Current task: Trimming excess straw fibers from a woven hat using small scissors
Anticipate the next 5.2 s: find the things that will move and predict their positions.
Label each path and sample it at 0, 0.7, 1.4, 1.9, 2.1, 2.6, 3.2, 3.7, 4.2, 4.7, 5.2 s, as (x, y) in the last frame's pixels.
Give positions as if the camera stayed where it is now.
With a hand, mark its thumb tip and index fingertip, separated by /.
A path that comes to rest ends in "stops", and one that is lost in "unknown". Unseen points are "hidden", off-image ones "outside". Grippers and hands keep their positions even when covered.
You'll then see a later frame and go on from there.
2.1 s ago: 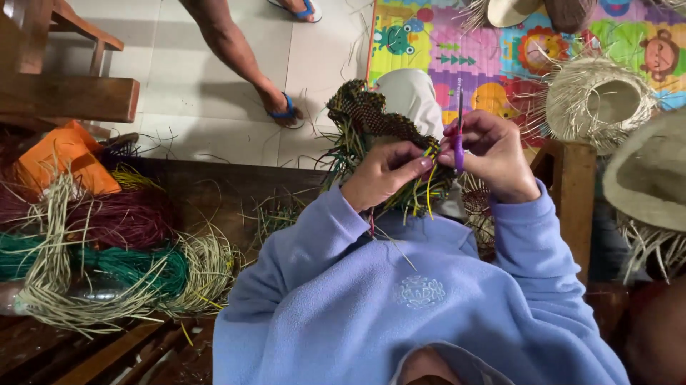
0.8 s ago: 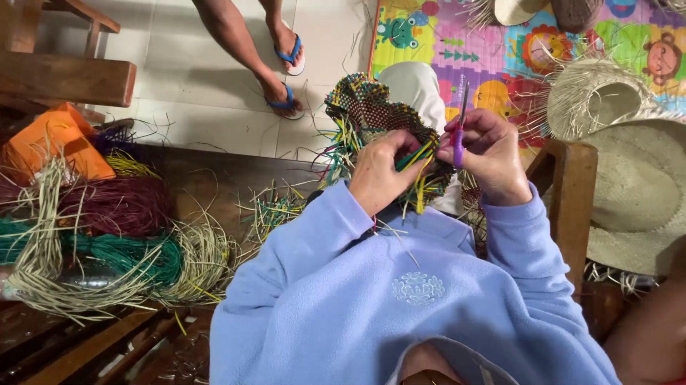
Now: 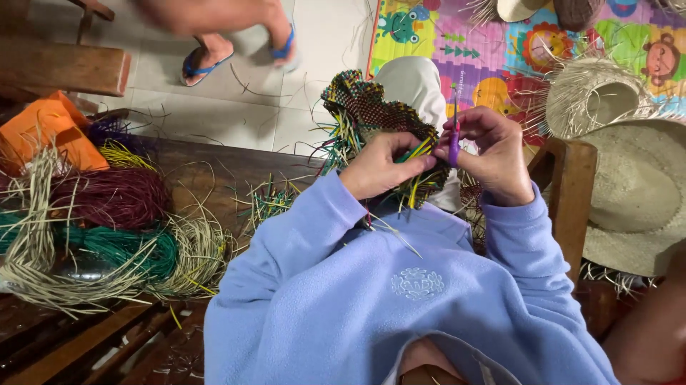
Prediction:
multicolored woven straw hat: (381, 128) (381, 126) (382, 123) (381, 126) (383, 127) (382, 126) (384, 126) (387, 126) (385, 126) (392, 125) (398, 126)
small purple and pink scissors: (454, 134) (480, 197) (455, 177) (453, 178) (454, 176) (451, 177) (450, 177) (450, 180) (465, 141) (461, 122) (476, 120)
small bunch of straw fiber ends: hidden hidden hidden hidden hidden hidden hidden (433, 156) (427, 145) (235, 124) (266, 209)
left hand: (427, 165)/(425, 161) (419, 141)/(425, 145) (430, 143)/(435, 154) (430, 149)/(434, 158) (433, 150)/(436, 159) (433, 150)/(437, 158) (433, 152)/(437, 159) (437, 154)/(437, 162) (425, 150)/(429, 158) (233, 126)/(243, 127) (275, 220)/(270, 222)
right hand: (435, 150)/(451, 125) (460, 217)/(468, 176) (457, 200)/(455, 177) (457, 204)/(454, 183) (456, 198)/(452, 177) (450, 202)/(450, 180) (447, 201)/(445, 181) (445, 203)/(449, 184) (439, 144)/(469, 116) (440, 129)/(461, 108) (454, 133)/(475, 111)

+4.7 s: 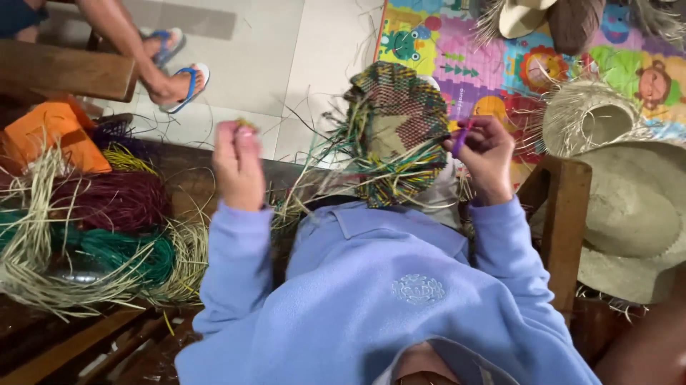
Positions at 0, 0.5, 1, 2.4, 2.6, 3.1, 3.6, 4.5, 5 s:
multicolored woven straw hat: (397, 134) (403, 136) (395, 138) (382, 129) (381, 128) (384, 123) (388, 124) (409, 131) (404, 127)
small purple and pink scissors: (463, 134) (478, 132) (459, 133) (456, 183) (457, 177) (454, 170) (455, 174) (458, 180) (458, 168)
small bunch of straw fiber ends: (245, 126) (265, 214) hidden hidden hidden hidden hidden hidden hidden
left hand: (244, 129)/(253, 130) (274, 226)/(268, 228) (288, 161)/(286, 150) (411, 154)/(411, 156) (414, 148)/(416, 154) (420, 150)/(419, 157) (425, 155)/(416, 153) (445, 157)/(441, 163) (443, 153)/(438, 158)
right hand: (443, 140)/(464, 121) (457, 144)/(477, 123) (441, 149)/(459, 125) (469, 206)/(463, 187) (472, 195)/(464, 182) (469, 184)/(457, 173) (478, 191)/(464, 178) (465, 197)/(453, 182) (466, 187)/(461, 176)

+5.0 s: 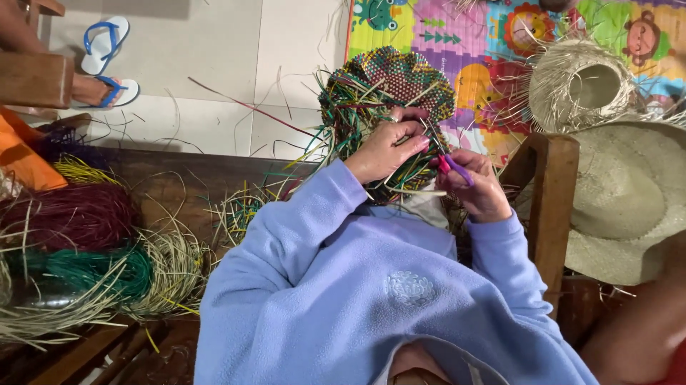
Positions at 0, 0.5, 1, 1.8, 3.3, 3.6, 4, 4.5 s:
multicolored woven straw hat: (387, 115) (387, 116) (387, 117) (395, 122) (361, 130) (358, 125) stops
small purple and pink scissors: (444, 156) (440, 161) (441, 167) (471, 138) (433, 121) (432, 150) (454, 176) (437, 171)
left hand: (428, 142)/(424, 147) (427, 145)/(423, 151) (428, 149)/(426, 152) (109, 179)/(104, 171) (405, 167)/(402, 165) (404, 156)/(403, 155) (404, 142)/(408, 145) (408, 142)/(409, 146)
right hand: (453, 176)/(447, 164) (445, 181)/(442, 169) (437, 186)/(436, 170) (455, 149)/(479, 132) (410, 148)/(426, 119) (416, 157)/(437, 131) (435, 184)/(454, 156) (444, 199)/(439, 180)

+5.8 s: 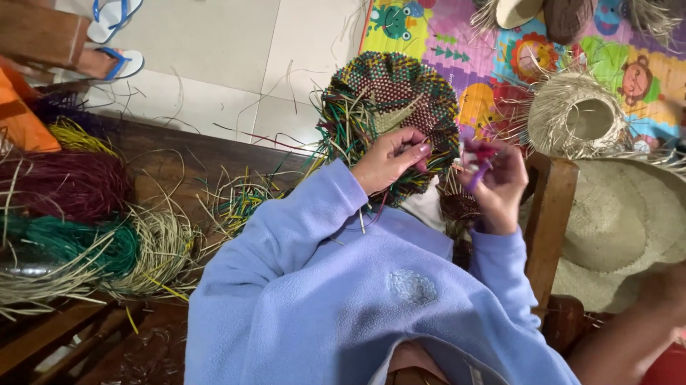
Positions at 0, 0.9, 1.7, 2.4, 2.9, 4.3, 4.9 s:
multicolored woven straw hat: (390, 122) (386, 133) (374, 131) (372, 132) (376, 129) (383, 126) (391, 125)
small purple and pink scissors: (479, 163) (463, 152) (459, 133) (446, 133) (464, 193) (449, 179) (490, 161)
left hand: (427, 147)/(429, 149) (266, 222)/(252, 219) (408, 149)/(405, 150) (413, 164)/(411, 155) (417, 144)/(419, 145) (436, 157)/(438, 160) (426, 152)/(430, 154)
right hand: (454, 175)/(485, 146) (442, 158)/(467, 139) (435, 152)/(452, 127) (423, 148)/(445, 126) (447, 212)/(457, 181) (446, 202)/(443, 182) (470, 164)/(496, 143)

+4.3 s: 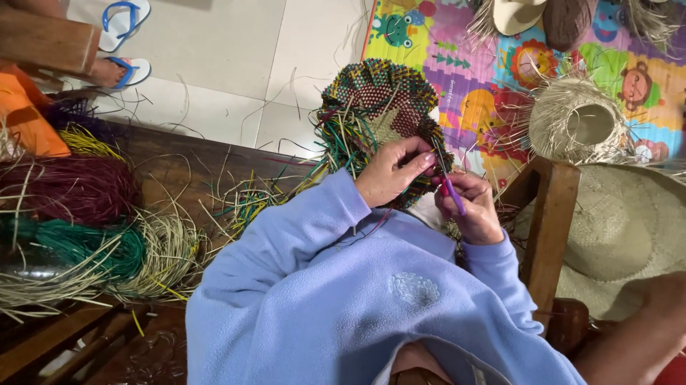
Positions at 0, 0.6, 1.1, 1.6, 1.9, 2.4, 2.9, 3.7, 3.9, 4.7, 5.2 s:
multicolored woven straw hat: (381, 128) (388, 128) (397, 128) (383, 133) (370, 138) (371, 134) (370, 131) (373, 129) stops
small purple and pink scissors: (447, 180) (487, 162) (476, 134) (469, 131) (449, 135) (442, 131) (443, 141) (443, 184) (449, 176) (443, 177) (452, 179)
left hand: (433, 158)/(435, 162) (423, 154)/(427, 156) (159, 128)/(164, 123) (254, 198)/(229, 189) (335, 158)/(336, 154) (410, 174)/(400, 165) (407, 158)/(407, 163) (415, 150)/(415, 153) (419, 149)/(418, 156) stops
right hand: (444, 203)/(441, 183) (467, 165)/(492, 144) (459, 149)/(480, 128) (445, 147)/(467, 125) (426, 153)/(445, 128) (420, 155)/(433, 131) (421, 158)/(440, 130) (456, 206)/(449, 196) (461, 198)/(452, 185) (444, 197)/(444, 179) (458, 201)/(453, 179)

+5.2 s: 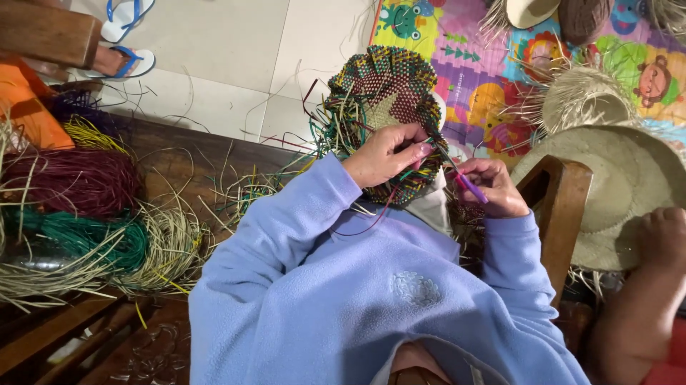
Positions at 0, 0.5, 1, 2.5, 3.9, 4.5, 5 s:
multicolored woven straw hat: (384, 121) (387, 120) (387, 120) (403, 107) (383, 148) (387, 141) (393, 146)
small purple and pink scissors: (459, 173) (456, 168) (458, 168) (477, 126) (452, 133) (471, 155) (467, 160)
left hand: (427, 147)/(427, 154) (434, 155)/(431, 164) (436, 158)/(432, 165) (219, 170)/(216, 157) (416, 168)/(405, 172) (427, 167)/(422, 165) (428, 164)/(427, 167)
right hand: (465, 196)/(461, 173) (462, 190)/(459, 168) (465, 192)/(460, 169) (460, 131)/(486, 115) (427, 158)/(443, 128) (433, 171)/(456, 146) (443, 167)/(462, 149)

